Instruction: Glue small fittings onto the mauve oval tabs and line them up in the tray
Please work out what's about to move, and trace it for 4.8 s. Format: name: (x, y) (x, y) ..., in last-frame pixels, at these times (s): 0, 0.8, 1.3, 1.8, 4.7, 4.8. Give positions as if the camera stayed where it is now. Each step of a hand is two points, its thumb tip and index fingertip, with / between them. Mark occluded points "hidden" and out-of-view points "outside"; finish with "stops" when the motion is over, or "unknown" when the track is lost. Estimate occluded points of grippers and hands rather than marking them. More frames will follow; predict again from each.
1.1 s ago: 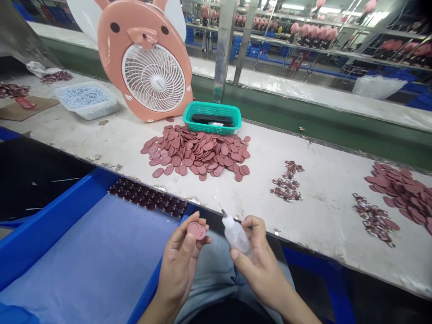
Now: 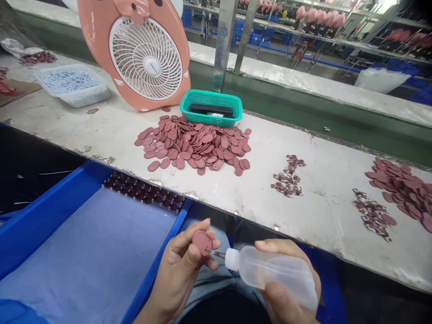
translucent glue bottle: (271, 273) (273, 272) (278, 269) (275, 244) (232, 191) (232, 191)
mauve oval tab: (202, 242) (201, 242) (201, 243) (198, 239) hidden (211, 233)
left hand: (196, 247)/(204, 226) (195, 246)/(204, 225) (195, 246)/(205, 225) (192, 239)/(198, 222) unknown
right hand: (272, 289)/(262, 247) (272, 283)/(263, 245) (276, 283)/(269, 242) (300, 245)/(262, 225) (299, 235)/(289, 225) (304, 235)/(295, 227)

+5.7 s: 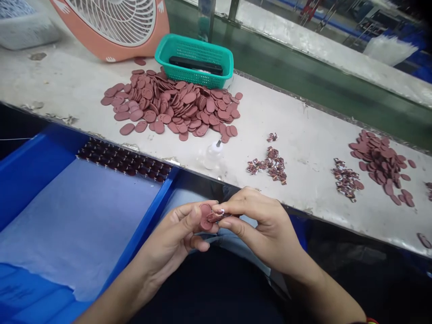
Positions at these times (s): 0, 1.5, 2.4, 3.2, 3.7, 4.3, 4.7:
mauve oval tab: (207, 217) (203, 217) (190, 210) (177, 204) (170, 197) (142, 182) (129, 180)
small shiny metal fitting: (217, 214) (206, 221) (192, 215) (178, 203) (171, 198) (136, 188) (126, 181)
left hand: (203, 205)/(216, 209) (208, 209)/(210, 210) (192, 204)/(198, 204) (172, 197)/(185, 195) (157, 187)/(181, 186) (136, 190)/(142, 194) (131, 180)/(129, 181)
right hand: (221, 221)/(214, 215) (214, 222)/(209, 225) (198, 215)/(193, 219) (186, 213)/(174, 195) (174, 200)/(166, 194) (142, 193)/(140, 190) (166, 206)/(165, 204)

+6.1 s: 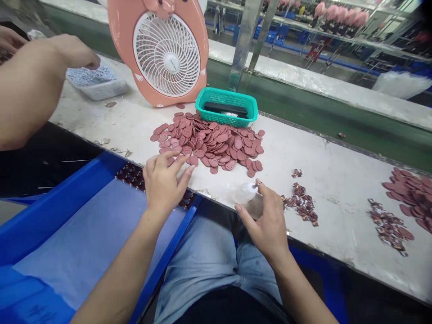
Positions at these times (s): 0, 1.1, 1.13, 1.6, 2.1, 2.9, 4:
translucent glue bottle: (244, 193) (263, 227) (262, 227) (260, 226) (312, 284) (299, 278) (296, 273)
mauve oval tab: (194, 160) (238, 233) (236, 235) (207, 225) (222, 239) (223, 245) (221, 244)
left hand: (192, 171)/(189, 161) (239, 234)/(241, 237) (240, 238)/(240, 235) (208, 230)/(210, 218) (216, 245)/(225, 232) (219, 253)/(228, 237) (214, 251)/(225, 237)
right hand: (240, 204)/(256, 182) (245, 234)/(250, 227) (244, 234)/(248, 228) (256, 230)/(260, 212) (327, 317)/(295, 257) (296, 289)/(284, 253) (293, 285)/(283, 250)

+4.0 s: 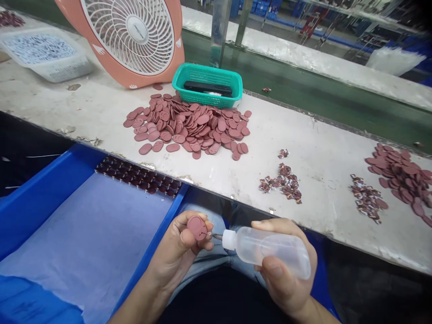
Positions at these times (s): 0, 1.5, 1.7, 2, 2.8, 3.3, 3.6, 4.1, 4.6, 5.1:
translucent glue bottle: (269, 249) (230, 159) stops
mauve oval tab: (196, 229) hidden hidden hidden (207, 218) (226, 232) (226, 235) (226, 238) stops
small shiny metal fitting: (267, 90) hidden (298, 98) (304, 97) (286, 145) stops
small shiny metal fitting: hidden hidden hidden hidden (262, 188) (245, 228) (236, 230) (235, 238) (233, 246) (232, 244)
right hand: (264, 261)/(257, 229) (281, 104)/(277, 96) (294, 92)/(297, 89) (298, 98)/(302, 95) (264, 191)/(262, 187) (251, 238)/(245, 228) (239, 238)/(236, 232) (237, 244)/(233, 240) (236, 250)/(231, 250) (236, 248)/(233, 248)

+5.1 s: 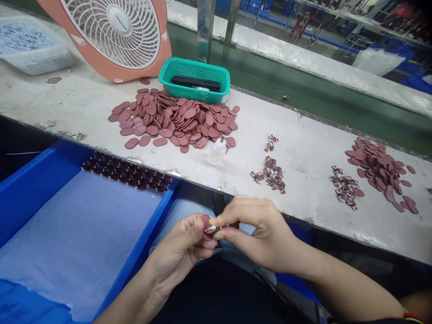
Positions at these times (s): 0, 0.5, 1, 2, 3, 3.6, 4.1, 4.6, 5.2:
translucent glue bottle: (217, 152) (217, 152) (217, 152) (217, 152) (217, 152) (217, 152) (217, 152) (227, 163) (213, 217)
mauve oval tab: (207, 225) (206, 225) (199, 227) (177, 221) (142, 198) (140, 195) hidden hidden (147, 192)
small shiny metal fitting: (211, 229) (209, 231) (202, 233) (182, 224) (143, 196) (141, 195) hidden hidden (150, 194)
mauve oval tab: (160, 141) (160, 141) (160, 141) (160, 141) (160, 141) (160, 141) (160, 141) (171, 180) (196, 245)
left hand: (208, 218)/(211, 227) (206, 220)/(209, 229) (195, 224)/(202, 230) (164, 213)/(184, 222) (144, 196)/(142, 200) (146, 194)/(142, 194) (135, 171)/(133, 168) (164, 184)/(171, 181) (190, 250)/(199, 229)
right hand: (215, 232)/(212, 232) (214, 232)/(210, 232) (205, 239)/(200, 236) (182, 229)/(174, 221) (163, 229)/(159, 223) (187, 221)/(181, 218) (218, 176)/(231, 154) (213, 167)/(215, 161) (194, 250)/(200, 224)

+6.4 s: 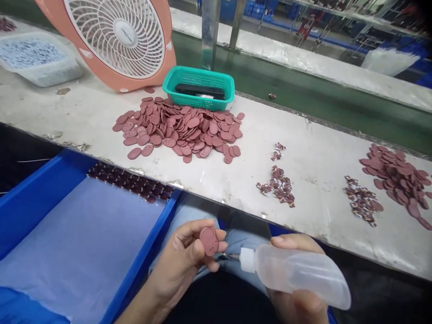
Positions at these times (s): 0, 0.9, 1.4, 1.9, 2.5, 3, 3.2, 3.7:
translucent glue bottle: (297, 273) (295, 281) (295, 277) (298, 272) (293, 220) (248, 173) stops
mauve oval tab: (209, 241) (213, 247) (212, 247) (211, 246) (199, 226) (188, 223) (192, 227) (207, 229)
small shiny metal fitting: hidden hidden hidden hidden hidden hidden (300, 192) (296, 208)
left hand: (208, 241)/(211, 225) (212, 249)/(214, 231) (212, 249)/(214, 231) (211, 247)/(213, 230) (200, 225)/(200, 213) (190, 221)/(189, 210) (194, 227)/(194, 212) (211, 225)/(209, 214)
right hand: (305, 302)/(281, 244) (299, 303)/(278, 250) (298, 293)/(278, 247) (298, 288)/(279, 244) (333, 218)/(280, 201) (246, 185)/(260, 160) (307, 191)/(300, 184) (290, 227)/(295, 206)

